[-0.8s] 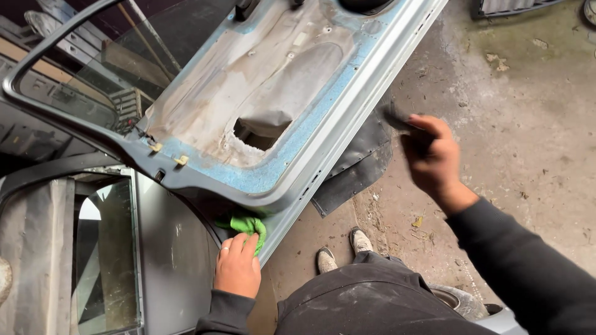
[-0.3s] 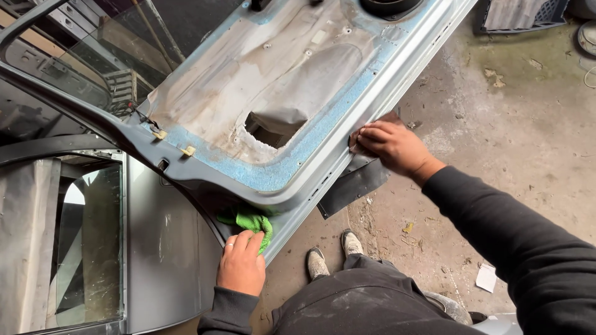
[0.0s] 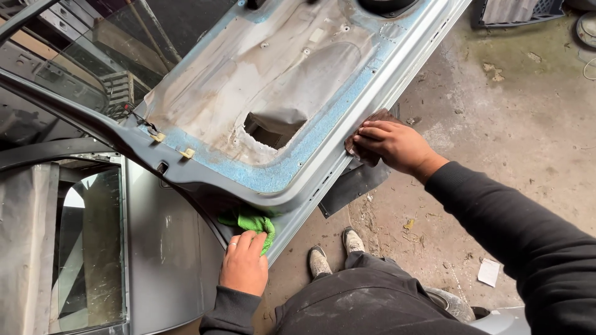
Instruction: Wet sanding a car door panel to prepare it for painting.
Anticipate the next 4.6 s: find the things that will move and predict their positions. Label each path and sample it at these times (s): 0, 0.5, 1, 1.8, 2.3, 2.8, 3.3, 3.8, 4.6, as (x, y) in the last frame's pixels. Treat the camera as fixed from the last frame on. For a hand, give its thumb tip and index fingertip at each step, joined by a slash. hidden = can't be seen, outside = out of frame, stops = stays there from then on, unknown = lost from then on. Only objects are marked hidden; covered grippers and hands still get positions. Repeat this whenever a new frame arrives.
dark sandpaper sheet: (371, 136) (342, 172) (367, 137) (348, 163) (376, 129) (357, 150) (333, 188) (349, 179) (501, 192)
crumpled green cloth: (255, 226) (251, 224) (252, 223) (253, 224) (250, 226) (250, 223) (254, 225) (262, 215) (323, 175)
left hand: (257, 257)/(263, 235) (257, 256)/(262, 235) (257, 254)/(261, 235) (258, 255)/(262, 234) (255, 255)/(259, 236) (255, 253)/(259, 234) (260, 253)/(264, 234) (289, 223)/(292, 210) (341, 184)/(349, 166)
right hand: (374, 147)/(353, 139) (339, 186)/(324, 172) (377, 149)/(355, 132) (351, 170)/(334, 159) (376, 132)/(361, 120) (349, 156)/(336, 151) (330, 199)/(312, 187) (345, 188)/(326, 179) (505, 198)/(502, 192)

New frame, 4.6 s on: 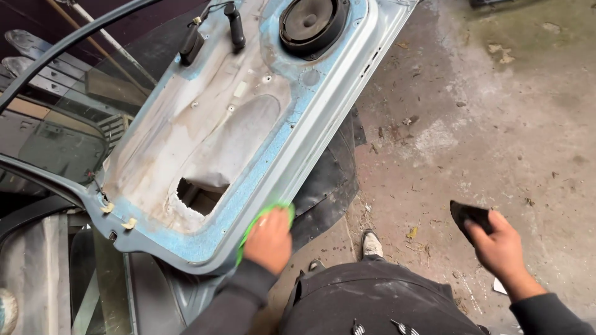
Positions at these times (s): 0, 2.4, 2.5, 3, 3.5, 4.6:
dark sandpaper sheet: (469, 219) (60, 236) (78, 235) (64, 265) outside outside
crumpled green cloth: (261, 223) hidden outside hidden hidden hidden
white plastic bucket: hidden (102, 203) (102, 203) (102, 203) (102, 203) (129, 249)
right hand: (472, 227)/(471, 218) (65, 228)/(56, 230) (76, 230)/(69, 229) (36, 275)/(54, 257) outside outside

